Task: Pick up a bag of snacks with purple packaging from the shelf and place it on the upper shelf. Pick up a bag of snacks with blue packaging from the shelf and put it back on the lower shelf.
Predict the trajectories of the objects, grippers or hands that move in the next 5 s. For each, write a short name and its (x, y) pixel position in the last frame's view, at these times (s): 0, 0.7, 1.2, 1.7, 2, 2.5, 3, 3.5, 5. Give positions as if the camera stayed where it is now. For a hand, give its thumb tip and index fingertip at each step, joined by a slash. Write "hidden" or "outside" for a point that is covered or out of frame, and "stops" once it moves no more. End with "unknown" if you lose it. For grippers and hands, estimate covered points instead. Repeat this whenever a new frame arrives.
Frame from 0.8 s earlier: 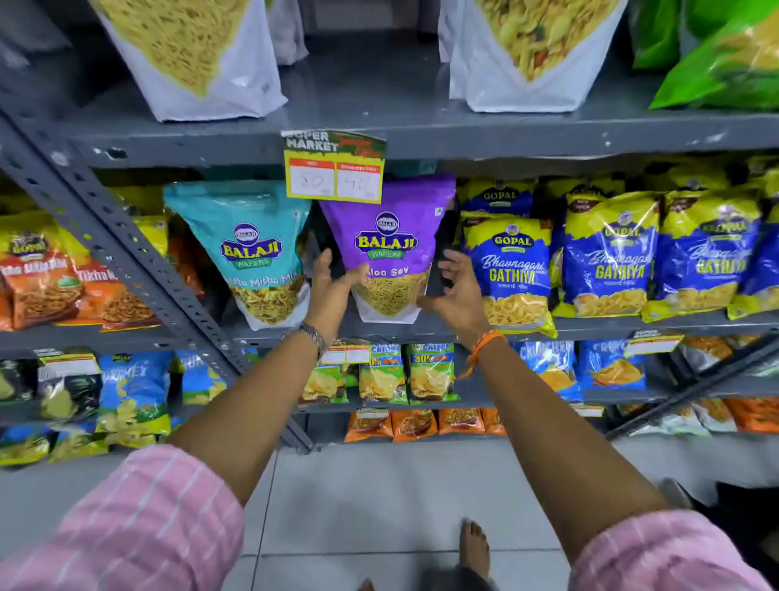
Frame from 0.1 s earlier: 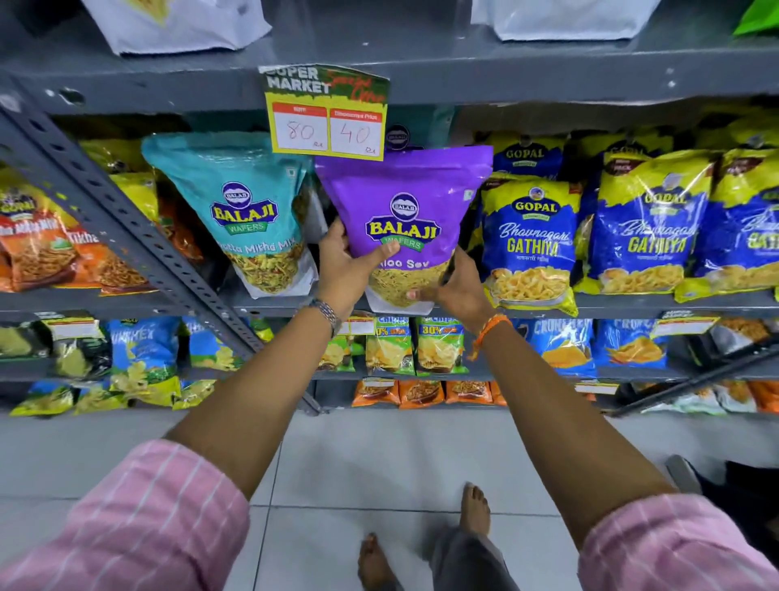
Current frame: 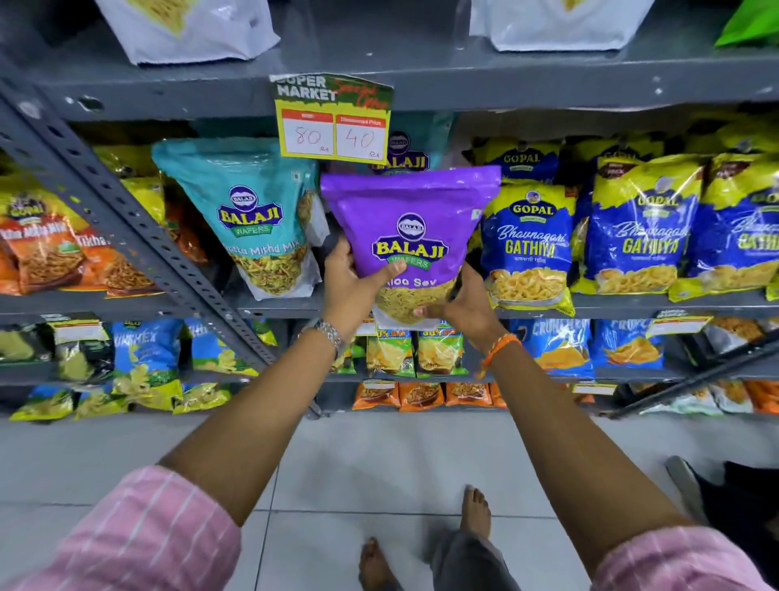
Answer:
purple Balaji Aloo Sev snack bag: (411, 250) (391, 41) outside outside stops
teal-blue Balaji Khatta Mitha Mix snack bag: (560, 22) (560, 22) (560, 22) (560, 22) (560, 22) outside outside outside (398, 213)
left hand: (400, 270)/(377, 241) (360, 39)/outside outside outside outside outside outside (697, 213)/(614, 75) (408, 277)/(365, 229)
right hand: (415, 313)/(435, 265) (431, 260)/(452, 149) outside outside outside outside outside outside (408, 223)/(425, 186)

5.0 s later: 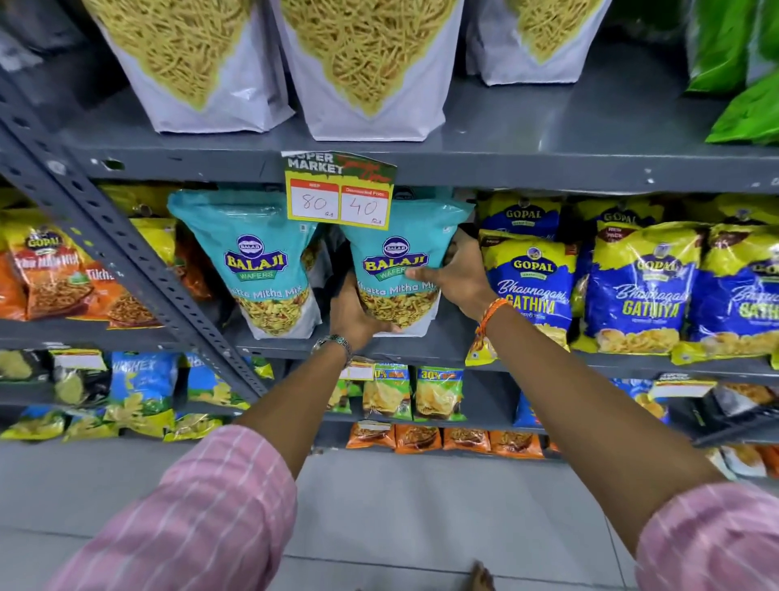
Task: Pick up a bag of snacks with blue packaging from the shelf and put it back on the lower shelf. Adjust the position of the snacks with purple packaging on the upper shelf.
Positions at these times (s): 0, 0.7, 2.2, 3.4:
purple Balaji Aloo Sev snack bag: (369, 49) (369, 49) outside outside
left hand: (407, 328)/(368, 276) (378, 325)/(353, 290) (530, 83)/(434, 1) (540, 116)/(482, 27)
right hand: (409, 276)/(427, 241) (429, 281)/(467, 235) outside outside

